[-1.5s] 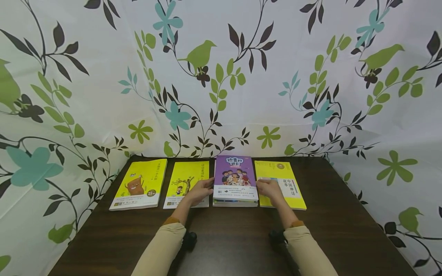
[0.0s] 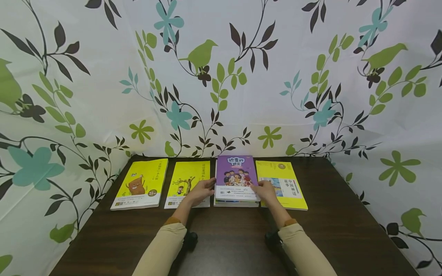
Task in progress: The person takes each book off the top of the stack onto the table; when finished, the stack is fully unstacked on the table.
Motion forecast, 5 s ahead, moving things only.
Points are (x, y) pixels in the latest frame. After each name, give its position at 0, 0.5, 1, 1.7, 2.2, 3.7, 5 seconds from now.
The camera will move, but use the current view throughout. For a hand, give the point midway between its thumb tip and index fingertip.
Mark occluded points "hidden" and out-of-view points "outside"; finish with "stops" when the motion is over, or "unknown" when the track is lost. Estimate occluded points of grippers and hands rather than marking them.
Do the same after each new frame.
purple book with cartoon children: (236, 177) (241, 175) (246, 175) (256, 175) (265, 175) (298, 179) hidden
right hand: (255, 187) (261, 182) (266, 180) (276, 180) (285, 180) (321, 186) unknown

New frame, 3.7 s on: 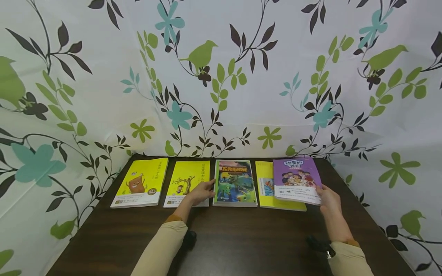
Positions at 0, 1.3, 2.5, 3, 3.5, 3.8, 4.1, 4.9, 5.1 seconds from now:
purple book with cartoon children: (297, 180) hidden (317, 188) (320, 188) stops

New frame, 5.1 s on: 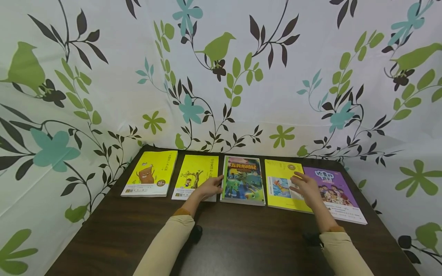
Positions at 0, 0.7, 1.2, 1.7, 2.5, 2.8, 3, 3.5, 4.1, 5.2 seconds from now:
dark illustrated adventure book: (242, 179) (242, 179) (242, 179) (242, 179) (242, 179) (242, 178) (243, 178) (240, 179) (236, 180) (223, 186)
right hand: (295, 177) (279, 180) (266, 185) (262, 189) stops

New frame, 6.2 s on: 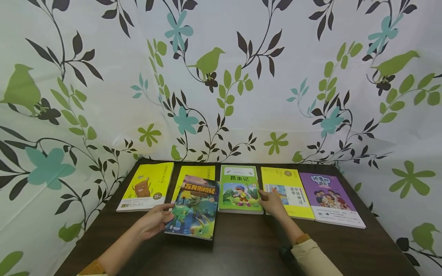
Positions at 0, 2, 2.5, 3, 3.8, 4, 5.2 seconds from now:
dark illustrated adventure book: (194, 206) hidden hidden (143, 232) stops

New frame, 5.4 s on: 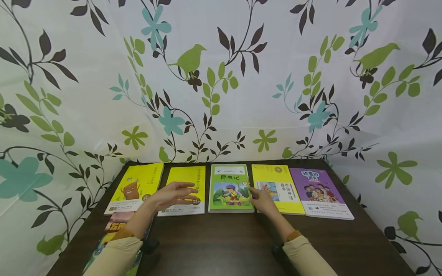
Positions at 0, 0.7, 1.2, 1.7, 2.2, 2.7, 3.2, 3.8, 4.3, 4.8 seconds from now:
green book with cartoon boy: (231, 187) (231, 187) (231, 187) (230, 187) (227, 188) (225, 185) (217, 186) (209, 192) (193, 197) (185, 209)
left hand: (190, 190) (207, 192) (211, 194) (213, 197) (209, 195) (206, 189) (197, 190) (187, 197) (170, 206) (161, 217)

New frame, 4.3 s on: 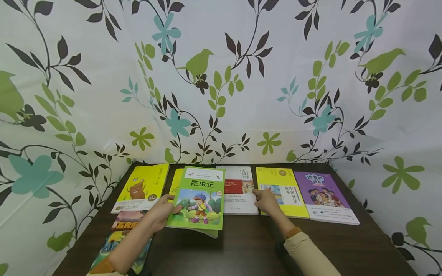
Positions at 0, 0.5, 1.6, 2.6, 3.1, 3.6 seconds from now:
green book with cartoon boy: (198, 197) (190, 209) (177, 236) (180, 249) stops
left hand: (176, 206) (166, 217) (151, 248) (149, 268) (146, 265) (156, 232)

